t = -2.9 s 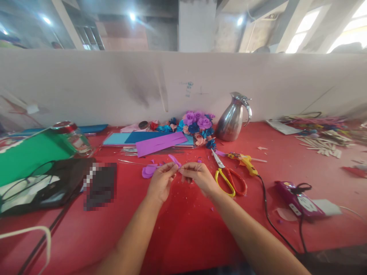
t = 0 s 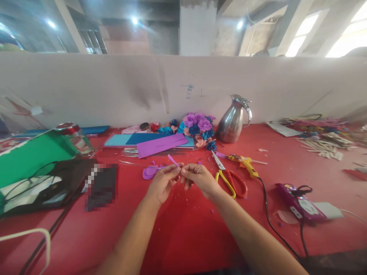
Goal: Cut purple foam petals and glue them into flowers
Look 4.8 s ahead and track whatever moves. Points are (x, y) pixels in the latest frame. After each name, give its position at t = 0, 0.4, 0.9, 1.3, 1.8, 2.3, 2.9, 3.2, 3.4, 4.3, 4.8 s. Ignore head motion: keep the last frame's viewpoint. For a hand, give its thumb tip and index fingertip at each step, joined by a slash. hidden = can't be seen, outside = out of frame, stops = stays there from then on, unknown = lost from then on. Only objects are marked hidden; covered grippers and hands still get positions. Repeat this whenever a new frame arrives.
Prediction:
left hand: (181, 169)/(181, 167) (180, 169)/(178, 169) (180, 167)/(179, 166) (178, 167)/(178, 164) (177, 167)/(176, 165) (179, 170)/(177, 170) (180, 170)/(178, 168) (178, 170)/(174, 173) (177, 168)/(176, 167) (175, 167)/(172, 168) (177, 169)/(177, 166)
right hand: (181, 170)/(183, 177) (179, 173)/(180, 175) (181, 175)/(180, 177) (179, 175)/(181, 178) (177, 179)/(178, 178) (178, 179)/(177, 181) (177, 180)/(176, 183) (177, 182)/(176, 185) (178, 181)/(177, 184) stops

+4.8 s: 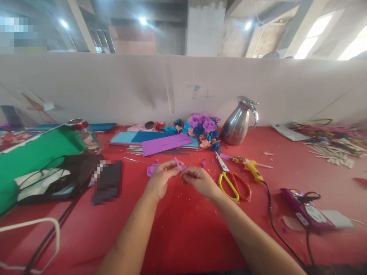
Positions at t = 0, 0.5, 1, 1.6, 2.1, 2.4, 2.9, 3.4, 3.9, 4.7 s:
rolled purple petal on wire stem: (177, 163) (177, 163) (178, 164) (179, 164) (177, 165) (177, 164) (178, 163) (182, 163) (186, 166) (182, 163)
left hand: (182, 168)/(181, 165) (182, 167)/(180, 166) (179, 164)/(177, 164) (179, 163)/(179, 164) (180, 163)/(176, 166) (176, 160)/(176, 165) (180, 164)/(179, 163) (186, 169)/(184, 170) (193, 174)/(190, 174) (185, 168)/(184, 166)
right hand: (183, 178)/(182, 180) (182, 178)/(181, 178) (185, 175)/(182, 177) (188, 175)/(181, 172) (187, 175)/(180, 172) (187, 174)/(180, 173) (187, 174)/(181, 172) (188, 170)/(186, 172) (190, 170)/(188, 172) (185, 174)/(185, 171)

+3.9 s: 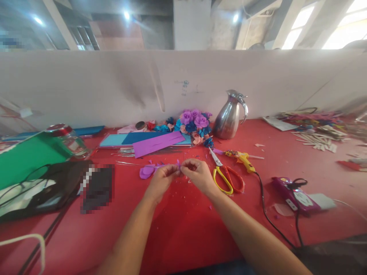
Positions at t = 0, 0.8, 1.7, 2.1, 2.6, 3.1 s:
rolled purple petal on wire stem: (178, 165) (174, 162) (173, 164) (172, 163) stops
left hand: (185, 173)/(183, 173) (177, 167)/(176, 165) (175, 165)/(175, 166) (177, 166)/(175, 165) (177, 167)/(176, 166) (178, 167)/(178, 168)
right hand: (182, 169)/(181, 171) (178, 173)/(178, 170) (178, 175)/(175, 177) (178, 174)/(175, 176) (177, 172)/(175, 173) (180, 167)/(178, 166)

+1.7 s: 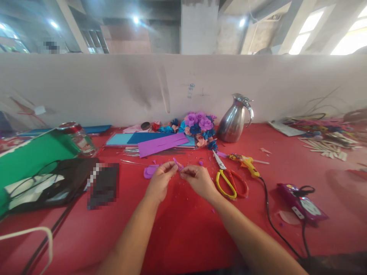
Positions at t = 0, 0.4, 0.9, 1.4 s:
right hand: (182, 176)/(179, 178) (182, 175)/(179, 177) (182, 173)/(179, 173) (184, 168)/(182, 167)

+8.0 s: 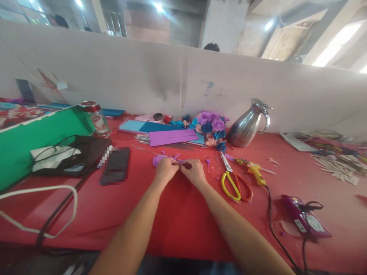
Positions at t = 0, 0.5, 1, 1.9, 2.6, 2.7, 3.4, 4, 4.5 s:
rolled purple petal on wire stem: hidden (173, 157) (173, 156) (172, 154) (176, 156) (176, 156) (169, 154) (168, 152) (179, 161)
flat purple petal: (180, 163) (179, 163) (179, 163) (186, 163) (193, 160) (193, 160) (190, 162) (182, 160) (189, 180)
right hand: (183, 167)/(181, 167) (184, 166)/(182, 166) (186, 165)/(183, 166) (193, 162)/(193, 163) (190, 169)/(190, 172) (190, 170)/(191, 173) (194, 166)/(195, 170) (222, 156)/(220, 156) (248, 168)/(254, 169)

